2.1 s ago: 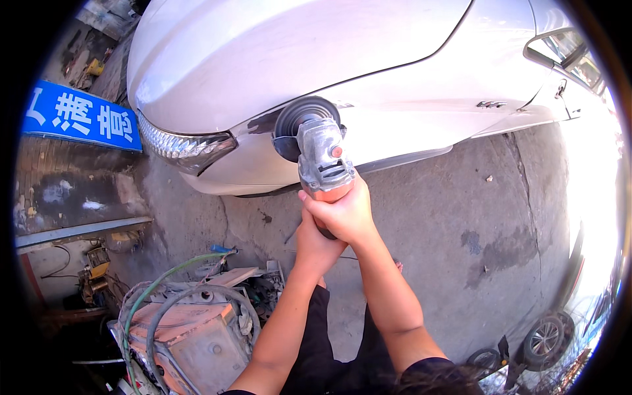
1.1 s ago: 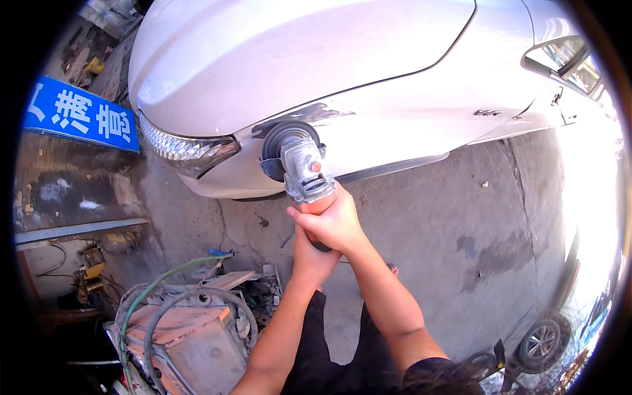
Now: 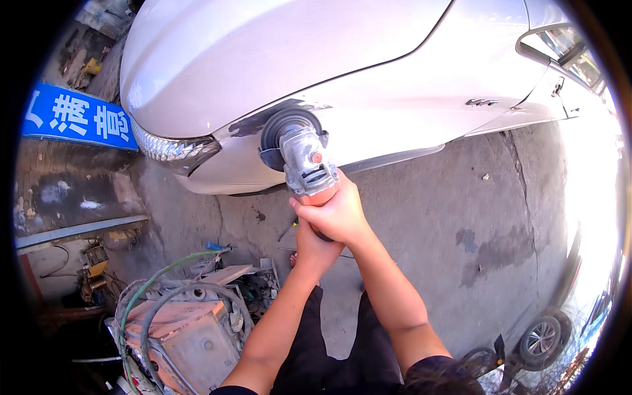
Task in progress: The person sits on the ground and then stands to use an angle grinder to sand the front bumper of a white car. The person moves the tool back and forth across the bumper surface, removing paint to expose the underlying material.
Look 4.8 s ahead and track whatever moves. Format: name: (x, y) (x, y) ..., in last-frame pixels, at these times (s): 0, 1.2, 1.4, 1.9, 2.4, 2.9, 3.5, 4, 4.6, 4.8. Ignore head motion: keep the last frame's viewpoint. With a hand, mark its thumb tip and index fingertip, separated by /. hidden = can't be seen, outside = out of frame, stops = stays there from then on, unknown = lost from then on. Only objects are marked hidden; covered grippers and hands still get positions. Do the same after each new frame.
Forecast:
orange and silver angle grinder: (306, 165) (319, 164) (327, 156) (314, 161) (320, 160) (334, 155) (317, 151) (302, 175) (296, 175) (292, 174)
left hand: (351, 226)/(319, 192) (351, 228)/(316, 195) (346, 227)/(312, 192) (343, 233)/(311, 205) (342, 230)/(308, 201) (341, 230)/(311, 199) (335, 226)/(305, 195) (342, 244)/(317, 213) (339, 239)/(315, 211) (338, 239)/(312, 212)
right hand: (295, 200)/(309, 174) (300, 199)/(314, 176) (298, 194)/(313, 173) (301, 195)/(308, 180) (300, 194)/(306, 177) (306, 193)/(310, 173) (288, 190)/(298, 171) (284, 209)/(303, 190) (274, 212)/(292, 187) (272, 212)/(290, 186)

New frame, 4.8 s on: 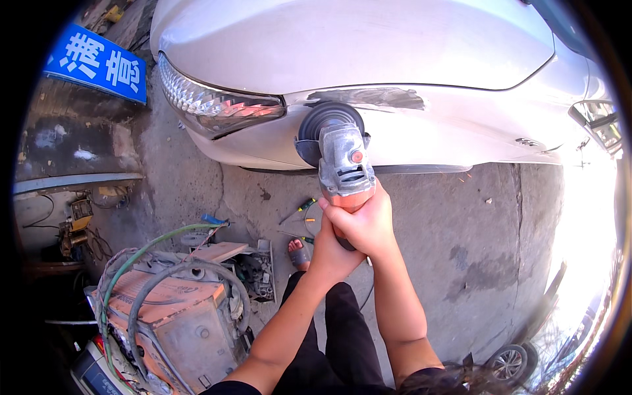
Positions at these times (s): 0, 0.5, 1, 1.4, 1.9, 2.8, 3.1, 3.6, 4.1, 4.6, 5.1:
orange and silver angle grinder: (343, 164) (341, 166) (342, 167) (354, 167) (349, 172) (323, 164) (352, 164) (399, 169) (333, 160) (428, 167) (490, 175)
left hand: (373, 240)/(349, 207) (372, 235)/(356, 208) (378, 232)/(365, 208) (377, 233)/(365, 210) (383, 238)/(358, 203) (374, 233)/(352, 202) (390, 241)/(364, 204) (411, 247)/(389, 211) (381, 239)/(359, 209) (447, 234)/(429, 206) (485, 235)/(469, 212)
right hand: (322, 202)/(340, 177) (326, 201)/(345, 178) (331, 204)/(346, 176) (337, 202)/(354, 176) (336, 204)/(353, 180) (317, 204)/(335, 180) (340, 202)/(358, 183) (380, 198)/(393, 186) (325, 204)/(345, 182) (431, 200)/(432, 185) (488, 196)/(485, 190)

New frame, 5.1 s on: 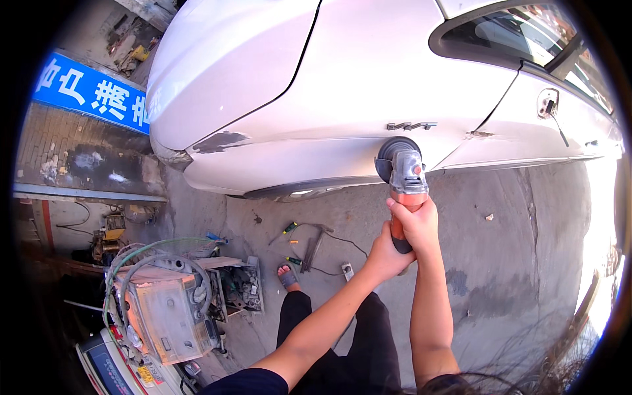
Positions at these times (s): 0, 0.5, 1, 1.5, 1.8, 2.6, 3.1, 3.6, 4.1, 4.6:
orange and silver angle grinder: (406, 179) (276, 180) (273, 184) (245, 188) (261, 185) (268, 182) (265, 188) (271, 185) (270, 186) (252, 186)
left hand: (415, 249)/(396, 224) (323, 234)/(299, 208) (297, 245)/(284, 215) (274, 242)/(263, 217) (287, 240)/(274, 213) (289, 240)/(278, 213) (295, 240)/(279, 211) (298, 242)/(284, 213) (299, 241)/(285, 213) (287, 236)/(274, 212)
right hand: (386, 201)/(398, 196) (264, 207)/(285, 193) (248, 208)/(267, 194) (225, 212)/(244, 197) (238, 208)/(255, 193) (241, 209)/(260, 192) (243, 210)/(259, 194) (243, 210)/(261, 193) (246, 211)/(263, 193) (231, 211)/(250, 192)

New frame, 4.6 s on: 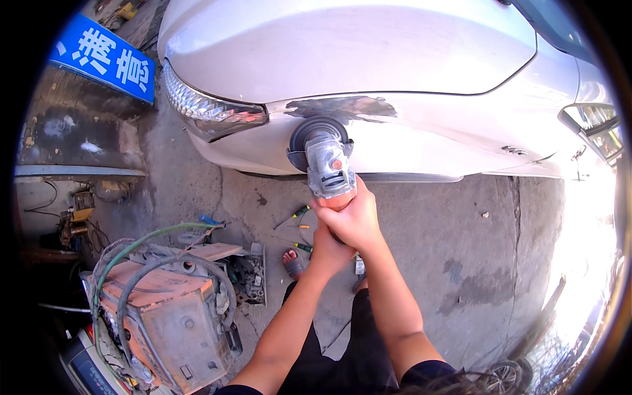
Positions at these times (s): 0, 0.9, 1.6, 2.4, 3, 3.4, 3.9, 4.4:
orange and silver angle grinder: (327, 171) (357, 175) (353, 176) (345, 177) (356, 172) (386, 172) (375, 174) (391, 176)
left hand: (363, 232)/(342, 203) (382, 235)/(358, 205) (381, 235)/(361, 205) (372, 236)/(347, 202) (375, 238)/(350, 204) (386, 239)/(362, 203) (388, 242)/(363, 207) (390, 242)/(365, 208)
right hand: (313, 205)/(332, 179) (342, 203)/(359, 181) (344, 205)/(360, 182) (337, 204)/(352, 183) (340, 202)/(353, 186) (361, 200)/(372, 185) (364, 203)/(373, 189) (371, 201)/(378, 190)

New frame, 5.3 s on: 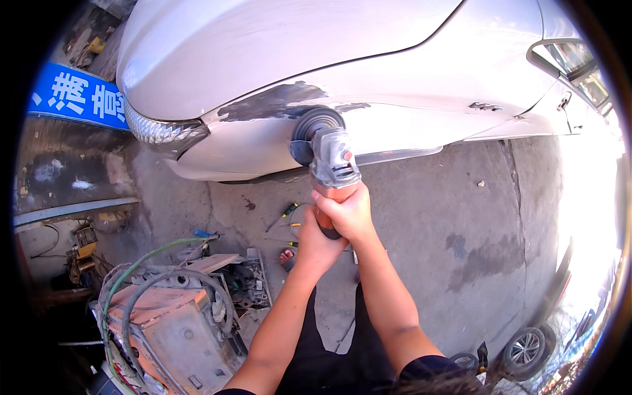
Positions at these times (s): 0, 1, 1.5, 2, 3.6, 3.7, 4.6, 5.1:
orange and silver angle grinder: (332, 161) (303, 158) (305, 161) (302, 162) (318, 162) (321, 161) (326, 159) (336, 161)
left hand: (354, 230)/(323, 199) (341, 224)/(309, 194) (348, 223)/(318, 190) (348, 218)/(331, 196) (368, 219)/(348, 193) (367, 220)/(348, 194) (375, 217)/(343, 189) (378, 219)/(352, 190)
right hand: (317, 194)/(326, 178) (286, 195)/(302, 173) (293, 195)/(310, 170) (294, 196)/(310, 173) (311, 196)/(326, 170) (312, 196)/(327, 169) (320, 194)/(335, 168) (324, 195)/(339, 169)

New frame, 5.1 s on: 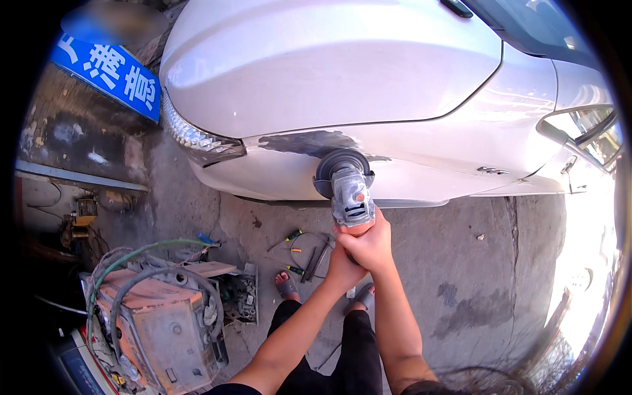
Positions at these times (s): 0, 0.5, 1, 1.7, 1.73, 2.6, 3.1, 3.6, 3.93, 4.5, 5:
orange and silver angle grinder: (350, 200) (355, 199) (339, 201) (354, 201) (357, 200) (351, 192) (350, 197) (352, 200) (359, 201) (357, 203) (374, 200)
left hand: (378, 258)/(358, 229) (378, 260)/(356, 230) (372, 258)/(357, 232) (381, 261)/(364, 233) (381, 261)/(364, 233) (375, 257)/(361, 229) (375, 255)/(363, 228) (379, 257)/(370, 234) (381, 259)/(374, 238) (382, 259)/(372, 236) (387, 261)/(368, 232)
right hand: (335, 230)/(351, 209) (335, 229)/(352, 209) (329, 231)/(345, 210) (340, 231)/(357, 211) (341, 230)/(357, 210) (336, 227)/(351, 204) (336, 227)/(351, 205) (341, 229)/(358, 207) (346, 231)/(363, 210) (346, 231)/(362, 210) (354, 230)/(369, 210)

